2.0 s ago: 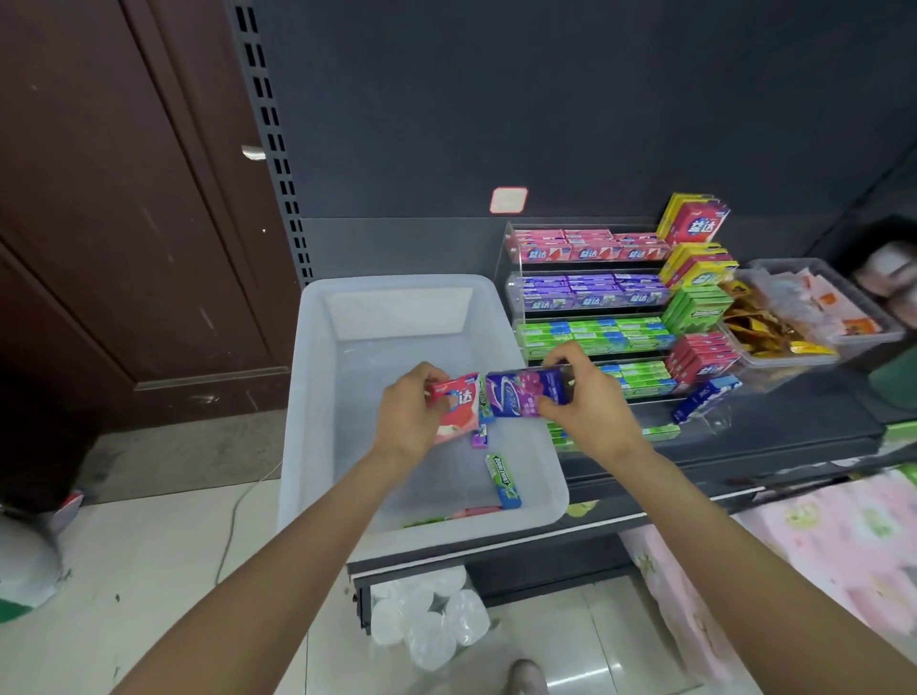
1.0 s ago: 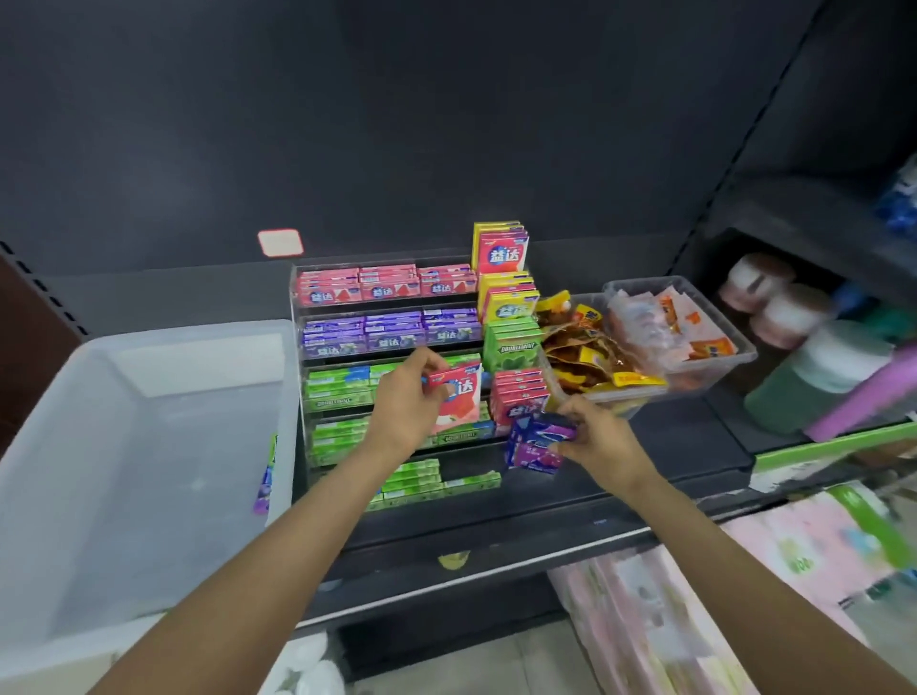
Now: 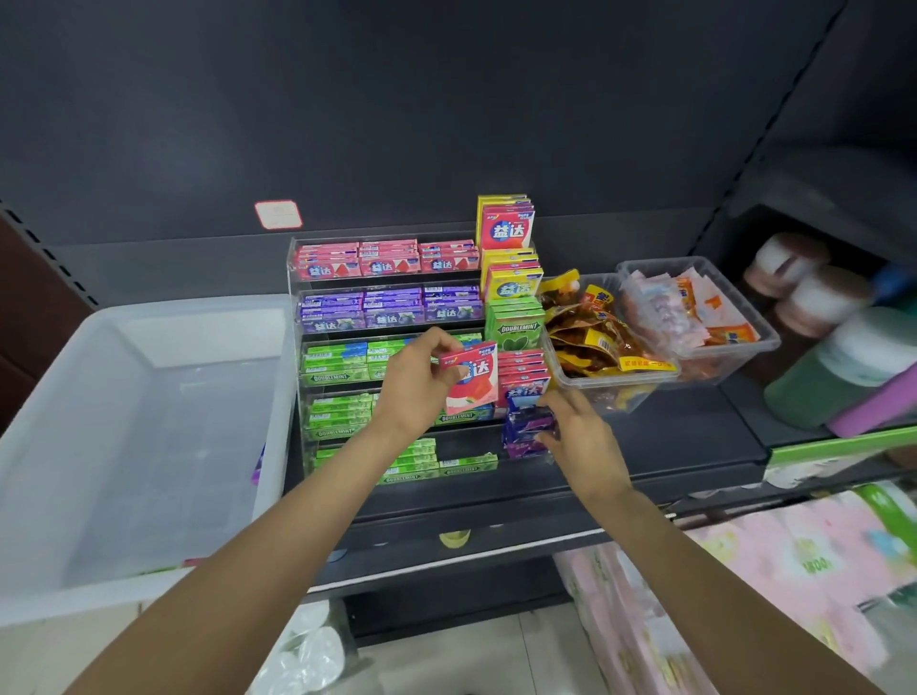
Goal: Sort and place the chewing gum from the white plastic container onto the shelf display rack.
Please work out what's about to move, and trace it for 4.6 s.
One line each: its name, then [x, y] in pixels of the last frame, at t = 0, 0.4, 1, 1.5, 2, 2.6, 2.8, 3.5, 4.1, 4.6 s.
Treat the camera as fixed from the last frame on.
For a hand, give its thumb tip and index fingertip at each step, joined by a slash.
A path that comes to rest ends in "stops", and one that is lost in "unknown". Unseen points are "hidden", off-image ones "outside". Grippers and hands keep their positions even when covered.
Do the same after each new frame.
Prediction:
flat red gum packet: [470, 380] [470, 385] [509, 329] [520, 330] stops
purple gum stick pack: [258, 467] [258, 467] [258, 467] [258, 467] [258, 467] [258, 467] [258, 467] [256, 456] [264, 417] [245, 411]
left hand: [460, 362]/[457, 350] [460, 367]/[456, 355] [494, 319]/[494, 302] [502, 320]/[500, 315] [497, 320]/[490, 309] [376, 329]/[378, 317] [244, 370]/[248, 358] [266, 481]/[276, 401] [254, 453]/[278, 421] [258, 433]/[246, 409]
right hand: [540, 431]/[538, 395] [528, 439]/[547, 390] [520, 324]/[516, 304] [532, 323]/[533, 309] [531, 326]/[534, 296] [422, 342]/[409, 322] [320, 381]/[315, 357] [266, 429]/[286, 380] stops

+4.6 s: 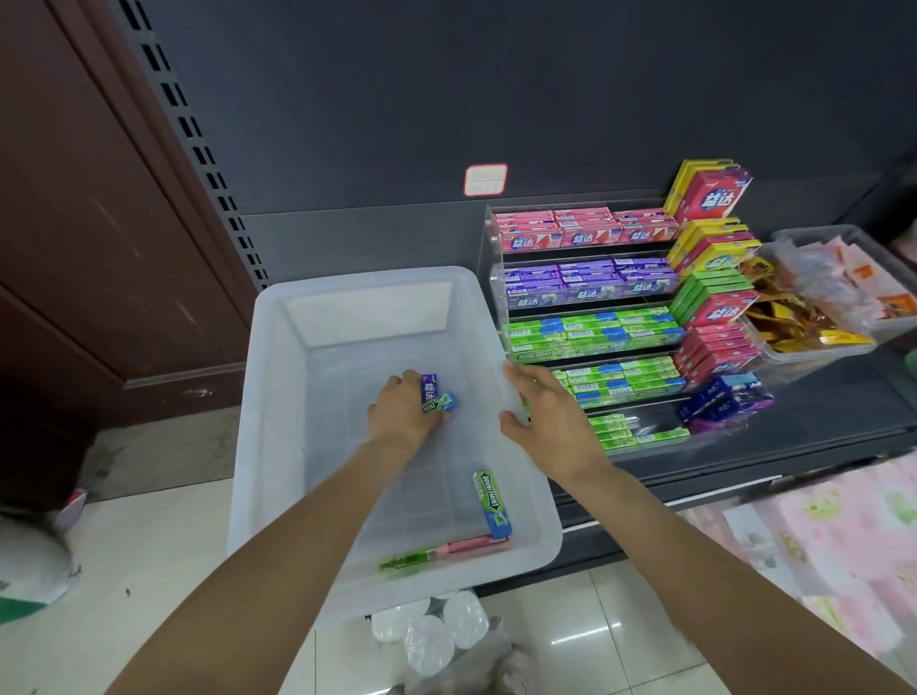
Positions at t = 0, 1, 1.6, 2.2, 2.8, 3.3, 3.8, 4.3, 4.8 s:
purple gum stick pack: [428, 390] [517, 390] [739, 325] [837, 264] [797, 337] [813, 359] [808, 360] [806, 311] [704, 234]
green and blue gum stick pack: [440, 404] [494, 390] [633, 333] [698, 293] [685, 392] [665, 431] stops
left hand: [444, 413]/[420, 387] [503, 405]/[518, 374] [669, 318]/[650, 290] [698, 279]/[676, 266] [674, 394]/[679, 386] [651, 426]/[652, 415] [647, 426]/[649, 410] [724, 336]/[715, 329] [647, 250]/[646, 248]
right hand: [501, 407]/[508, 355] [535, 368]/[521, 360] [727, 337]/[742, 332] [791, 279]/[791, 277] [761, 346]/[757, 341] [777, 359]/[780, 359] [774, 358]/[773, 357] [757, 316]/[763, 312] [682, 282]/[669, 247]

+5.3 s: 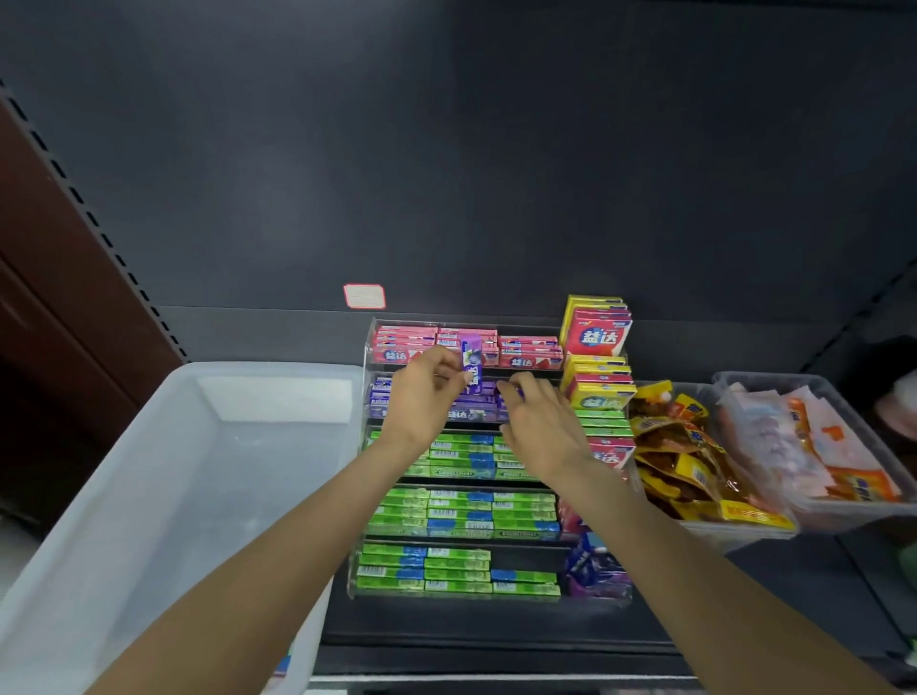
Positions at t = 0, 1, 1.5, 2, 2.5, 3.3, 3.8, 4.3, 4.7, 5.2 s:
purple gum stick pack: [471, 365] [508, 369] hidden hidden hidden hidden hidden hidden hidden hidden
green and blue gum stick pack: [286, 632] [286, 632] [286, 632] [286, 632] [286, 632] [286, 632] [277, 638] [277, 558] [190, 511] [181, 523]
pink gum stick pack: [239, 669] [239, 669] [239, 669] [239, 669] [239, 669] [239, 669] [239, 669] [239, 669] [239, 669] [262, 657]
left hand: [466, 370]/[462, 368] [494, 372]/[497, 363] [504, 382]/[519, 368] [519, 393]/[526, 379] [524, 400]/[521, 373] [283, 564]/[305, 524] [290, 622]/[320, 595] [272, 552]/[288, 540] [199, 521]/[196, 529] [188, 530]/[195, 535]
right hand: [506, 418]/[499, 373] [547, 390]/[532, 366] [589, 398]/[589, 352] [586, 405]/[589, 354] [580, 409]/[589, 353] [304, 562]/[347, 485] [302, 589]/[344, 509] [302, 583]/[332, 509] [221, 657]/[229, 624] [217, 666]/[237, 616]

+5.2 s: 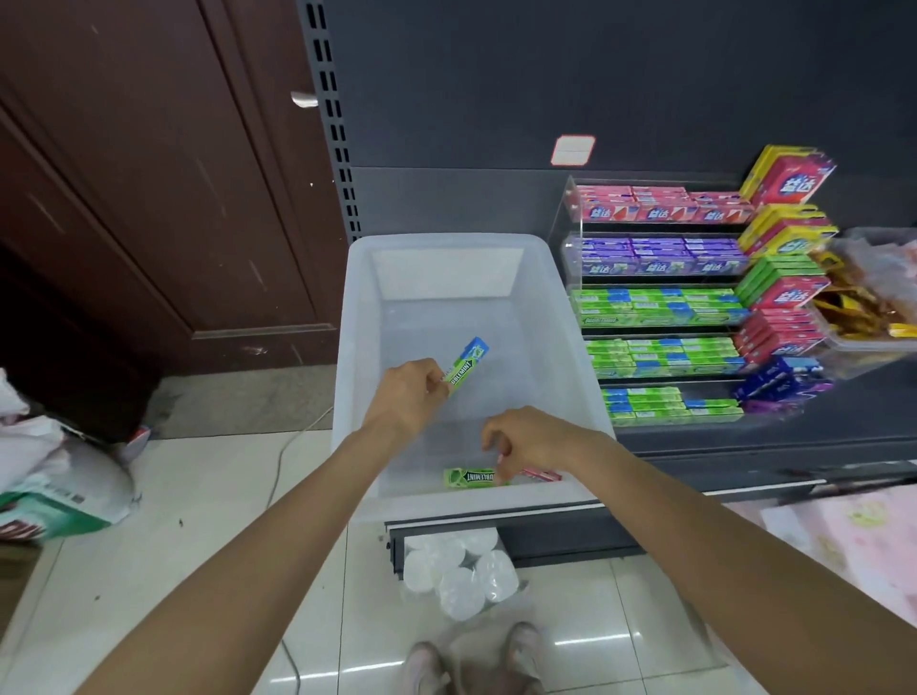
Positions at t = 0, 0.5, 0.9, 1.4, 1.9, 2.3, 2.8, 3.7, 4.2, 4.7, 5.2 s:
green and blue gum stick pack: [464, 365] [455, 377] [463, 431] [475, 422] [545, 337] [689, 266] [728, 163] [698, 140] [701, 141] [737, 160] [734, 270]
green gum stick pack: [471, 477] [471, 477] [459, 449] [475, 432] [560, 351] [733, 275] [790, 162] [747, 133] [753, 134] [800, 158] [795, 301]
pink gum stick pack: [536, 471] [505, 437] [510, 404] [522, 395] [601, 353] [747, 306] [780, 175] [713, 188] [704, 191] [712, 191] [719, 192]
left hand: [443, 379]/[443, 386] [430, 388]/[432, 396] [442, 439]/[426, 443] [454, 429]/[444, 412] [546, 363]/[543, 364] [692, 290]/[682, 294] [729, 187]/[713, 192] [697, 162]/[683, 165] [699, 165]/[688, 166] [728, 185]/[716, 184] [715, 291]/[716, 297]
right hand: [497, 483]/[487, 450] [503, 431]/[496, 417] [508, 391]/[510, 383] [515, 385]/[518, 374] [600, 346]/[605, 323] [744, 298]/[764, 286] [787, 177]/[792, 169] [733, 168]/[716, 172] [730, 188]/[708, 186] [754, 169]/[733, 150] [761, 311]/[775, 294]

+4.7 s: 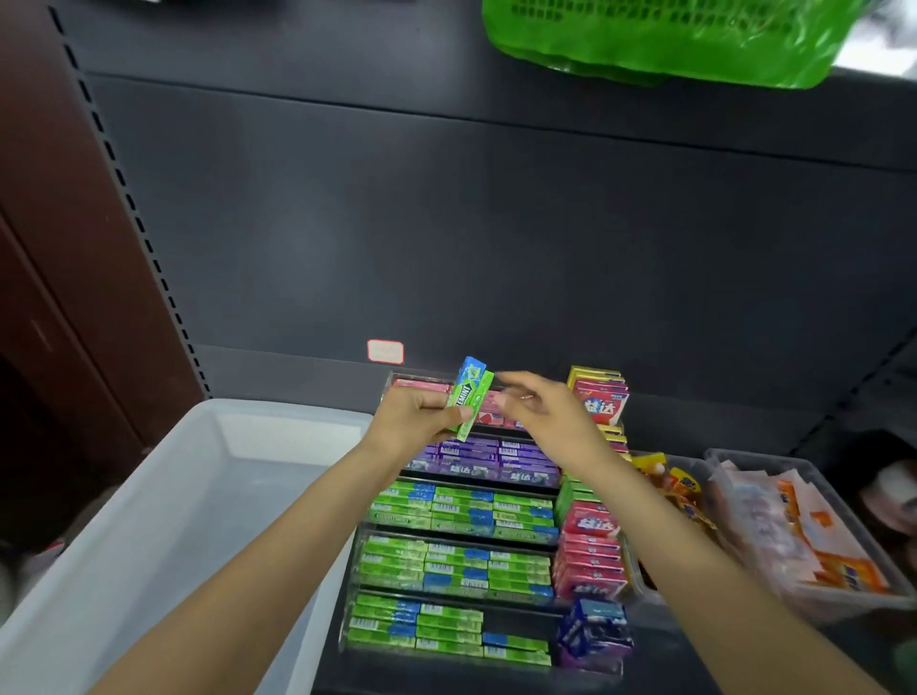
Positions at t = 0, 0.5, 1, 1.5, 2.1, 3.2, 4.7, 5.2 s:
green and blue gum stick pack: [466, 390] [428, 500] [446, 602] [452, 609] [447, 598] [487, 619] [508, 620] [522, 627]
green gum stick pack: [476, 404] [464, 543] [516, 658] [507, 630] [498, 625] hidden hidden hidden
left hand: [469, 409]/[471, 405] [423, 520]/[422, 527] [441, 628]/[438, 603] [447, 629]/[445, 606] [443, 615]/[442, 596] [486, 645]/[477, 622] [443, 662]/[488, 628] [479, 632]/[515, 601]
right hand: [494, 397]/[490, 375] [479, 550]/[485, 534] [520, 659]/[533, 630] [519, 638]/[505, 597] [527, 635]/[499, 602] [490, 621]/[487, 613] outside/[532, 659] outside/[523, 632]

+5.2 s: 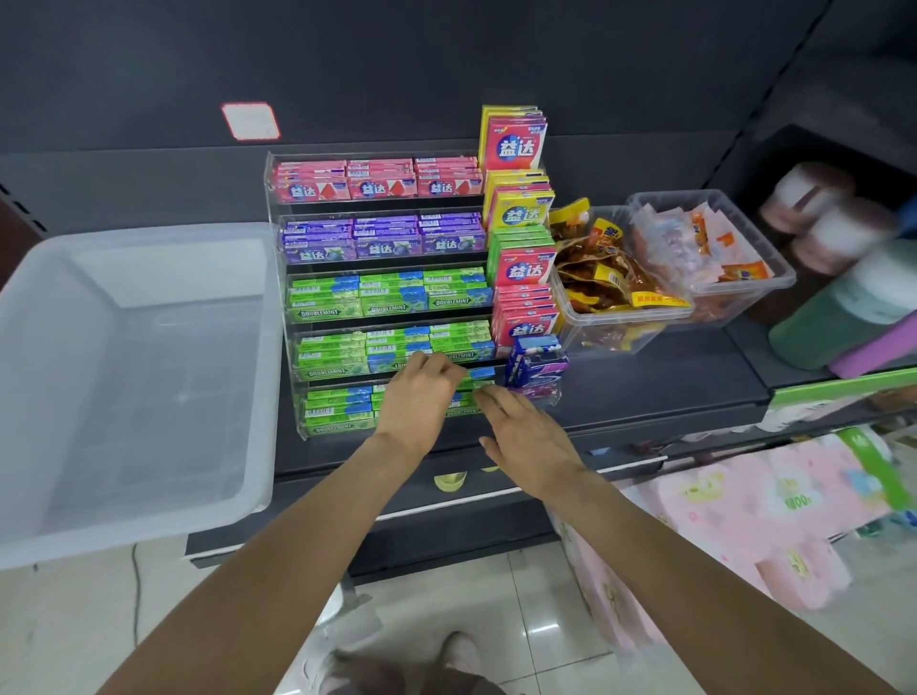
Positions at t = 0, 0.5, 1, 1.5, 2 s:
left hand: [431, 389]/[461, 359] [406, 415]/[438, 382] [436, 387]/[462, 363] [405, 431]/[435, 390] [434, 437]/[440, 407]

